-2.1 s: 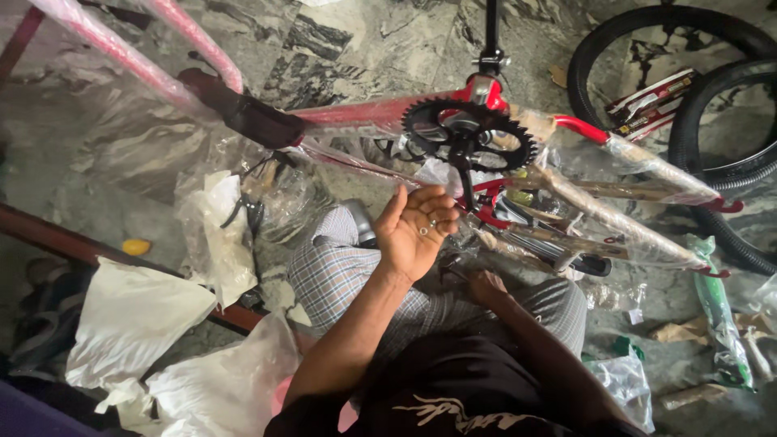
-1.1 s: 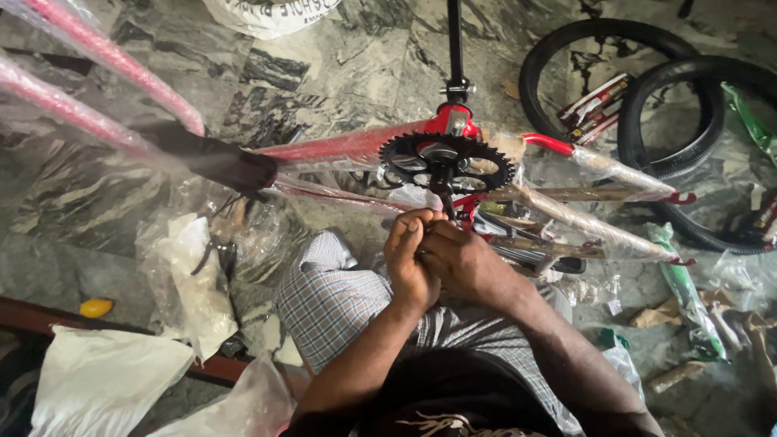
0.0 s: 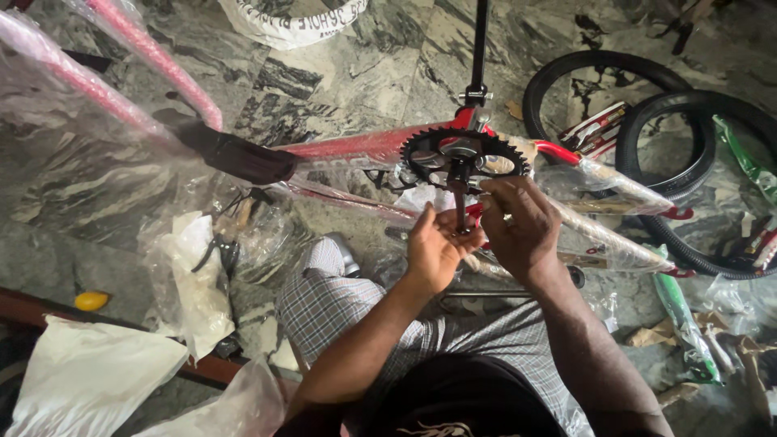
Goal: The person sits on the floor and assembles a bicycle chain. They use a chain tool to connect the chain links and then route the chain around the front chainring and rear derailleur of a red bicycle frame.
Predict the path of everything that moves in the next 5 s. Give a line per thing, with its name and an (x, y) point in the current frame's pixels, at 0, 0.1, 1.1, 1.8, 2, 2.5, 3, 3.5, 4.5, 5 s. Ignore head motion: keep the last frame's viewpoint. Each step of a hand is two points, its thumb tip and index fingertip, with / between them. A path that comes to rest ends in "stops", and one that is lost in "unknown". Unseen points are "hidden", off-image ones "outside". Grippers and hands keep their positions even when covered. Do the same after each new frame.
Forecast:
black chainring with crank arms: (464, 158) (462, 159) (437, 151) (436, 143) (445, 150) (453, 160) (471, 149) (474, 159) (430, 208) (435, 209)
small metal nut: (481, 197) (479, 193) hidden hidden (448, 165) (448, 165) (448, 165) hidden hidden hidden
left hand: (426, 209)/(457, 217) (409, 203)/(435, 209) (330, 149)/(330, 145) (320, 147)/(323, 147) (329, 143)/(327, 143) (388, 160)/(378, 150) (463, 179)/(439, 161) (440, 180)/(436, 180) (441, 210)/(435, 183) (443, 225)/(438, 193)
right hand: (488, 197)/(488, 183) (489, 194)/(485, 179) (450, 187)/(437, 159) (435, 156)/(454, 169) (434, 182)/(448, 187) (407, 260)/(411, 228) (540, 188)/(539, 187) (532, 202)/(535, 196) (433, 317)/(437, 310) (421, 325)/(416, 312)

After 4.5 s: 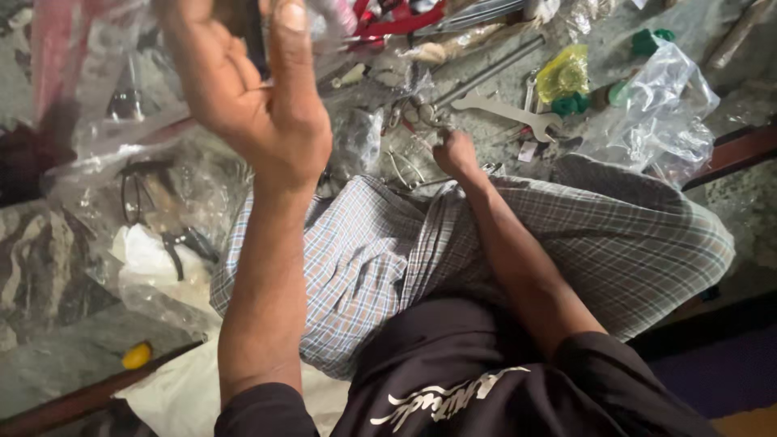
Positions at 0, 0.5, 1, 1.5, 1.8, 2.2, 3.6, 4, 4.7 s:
red bicycle frame: (58, 49) (58, 49) (58, 49) (58, 49) outside outside (25, 12) stops
black chainring with crank arms: (255, 30) (289, 24) outside outside outside outside outside outside outside
small steel spanner: hidden hidden hidden (452, 125) (416, 108) (410, 105) (302, 60) outside outside
left hand: (286, 18)/outside (323, 41)/outside (331, 38)/(308, 9) (213, 5)/outside outside outside outside outside outside
right hand: (434, 145)/(434, 135) (429, 161)/(416, 154) (437, 146)/(435, 136) (449, 145)/(452, 136) (427, 126)/(424, 123) (428, 127)/(408, 107) (282, 22)/outside outside (335, 67)/outside

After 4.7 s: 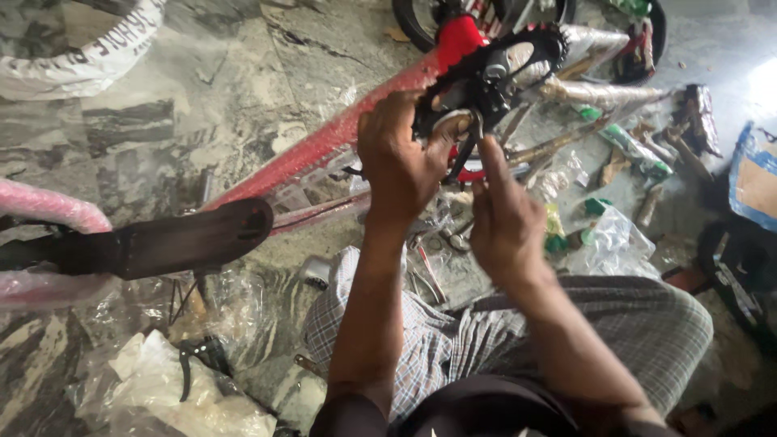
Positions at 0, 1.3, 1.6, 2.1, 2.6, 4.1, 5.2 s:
red bicycle frame: (334, 136) (321, 131) (328, 121) (333, 112) stops
black chainring with crank arms: (490, 80) (466, 71) (472, 62) (467, 101) stops
small steel spanner: (481, 134) (467, 111) (472, 108) (453, 181) (451, 230) hidden (476, 297)
left hand: (465, 114)/(429, 93) (431, 91)/(414, 92) (433, 83)/(419, 86) (392, 135)/(377, 122) (476, 175)/(471, 173) (480, 199)/(473, 185) (508, 221)/(496, 217)
right hand: (482, 178)/(489, 138) (493, 151)/(475, 130) (479, 151)/(477, 134) (457, 207)/(452, 194) (442, 247)/(439, 245) (442, 219)/(445, 209) (534, 213)/(529, 219)

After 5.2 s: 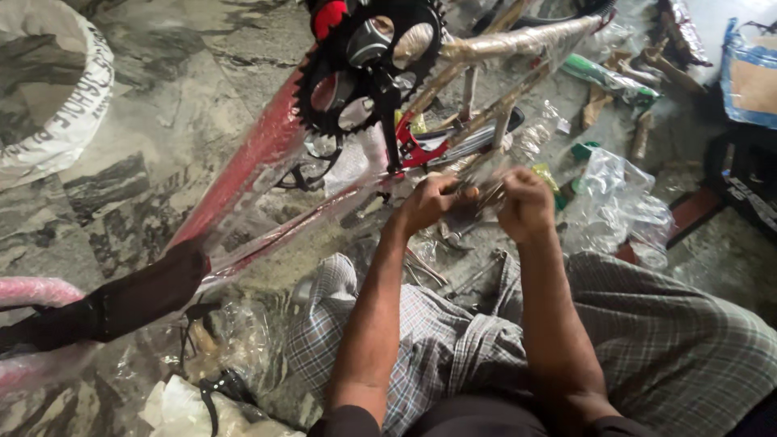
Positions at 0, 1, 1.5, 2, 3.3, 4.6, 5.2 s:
bicycle chain: (471, 204) (496, 214) (492, 209) (450, 217) (469, 209) (435, 192) (446, 199)
small clear plastic chain bag: (476, 194) (495, 194) (489, 197) (450, 209) (463, 191) (470, 188) (452, 204)
left hand: (476, 191)/(468, 187) (503, 195)/(476, 171) (471, 199)/(460, 203) (424, 218)/(422, 220) (447, 184)/(442, 186) (420, 176)/(417, 175) (432, 177)/(435, 178)
right hand: (506, 173)/(502, 180) (490, 235)/(477, 212) (485, 229)/(473, 209) (439, 241)/(429, 202) (459, 225)/(453, 207) (525, 158)/(517, 169) (451, 199)/(438, 203)

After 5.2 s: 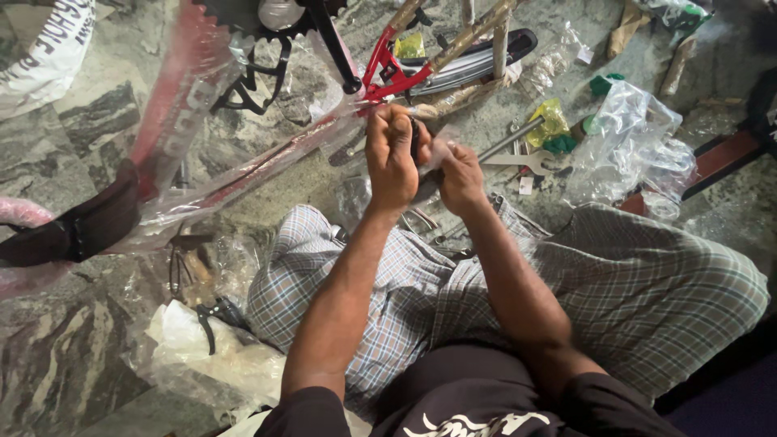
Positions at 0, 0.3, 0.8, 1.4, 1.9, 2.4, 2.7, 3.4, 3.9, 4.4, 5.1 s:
bicycle chain: (415, 140) (419, 158) (393, 161) (421, 154) (465, 102) (527, 133) (497, 116) (474, 138) (390, 145) (375, 158) (374, 161)
small clear plastic chain bag: (439, 151) (471, 172) (508, 166) hidden hidden hidden hidden hidden hidden hidden hidden
left hand: (399, 114)/(406, 116) (347, 115)/(357, 107) (343, 103)/(359, 89) (421, 112)/(431, 101) (452, 142)/(470, 143) (402, 173)/(403, 174) (364, 133)/(366, 149) (340, 117)/(347, 129) (254, 120)/(254, 123) (225, 131)/(233, 141) (220, 137)/(230, 141)
right hand: (439, 145)/(425, 149) (499, 152)/(489, 160) (506, 158)/(499, 170) (438, 162)/(431, 129) (505, 38)/(491, 43) (722, 46)/(702, 45) (693, 59)/(673, 61) (663, 72)/(642, 77) (547, 113)/(540, 115) (514, 126)/(502, 126) (519, 125)/(503, 126)

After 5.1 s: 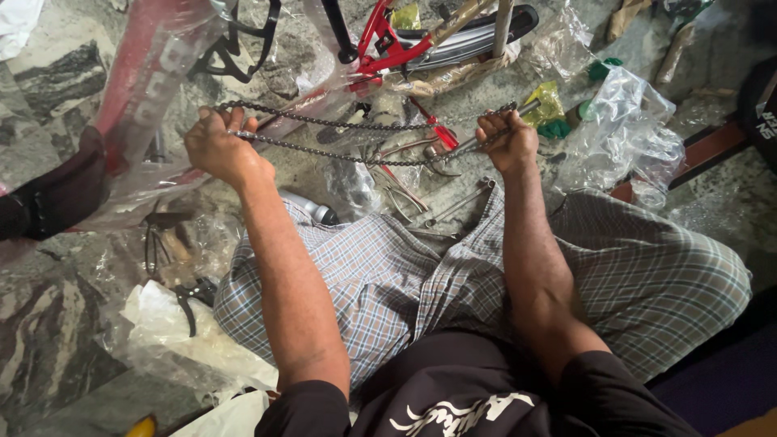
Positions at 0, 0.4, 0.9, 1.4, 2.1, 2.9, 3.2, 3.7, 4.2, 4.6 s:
bicycle chain: (367, 143) (412, 158) (471, 133) (470, 146) (421, 219) (418, 222) (415, 215) (417, 204) (436, 185) (442, 180)
left hand: (202, 109)/(213, 114) (316, 95)/(311, 106) (463, 144)/(445, 123) (475, 148)/(471, 141) (415, 112)/(425, 134) (406, 119)/(410, 116) (403, 118)/(408, 117) (402, 115)/(404, 111) (422, 135)/(420, 128) (422, 131)/(420, 121)
right hand: (517, 114)/(501, 114) (539, 78)/(525, 80) (490, 110)/(479, 105) (471, 117)/(462, 114) (500, 102)/(489, 75) (494, 97)/(491, 73) (506, 93)/(490, 73) (495, 94)/(484, 81) (511, 93)/(502, 78) (505, 93)/(498, 78)

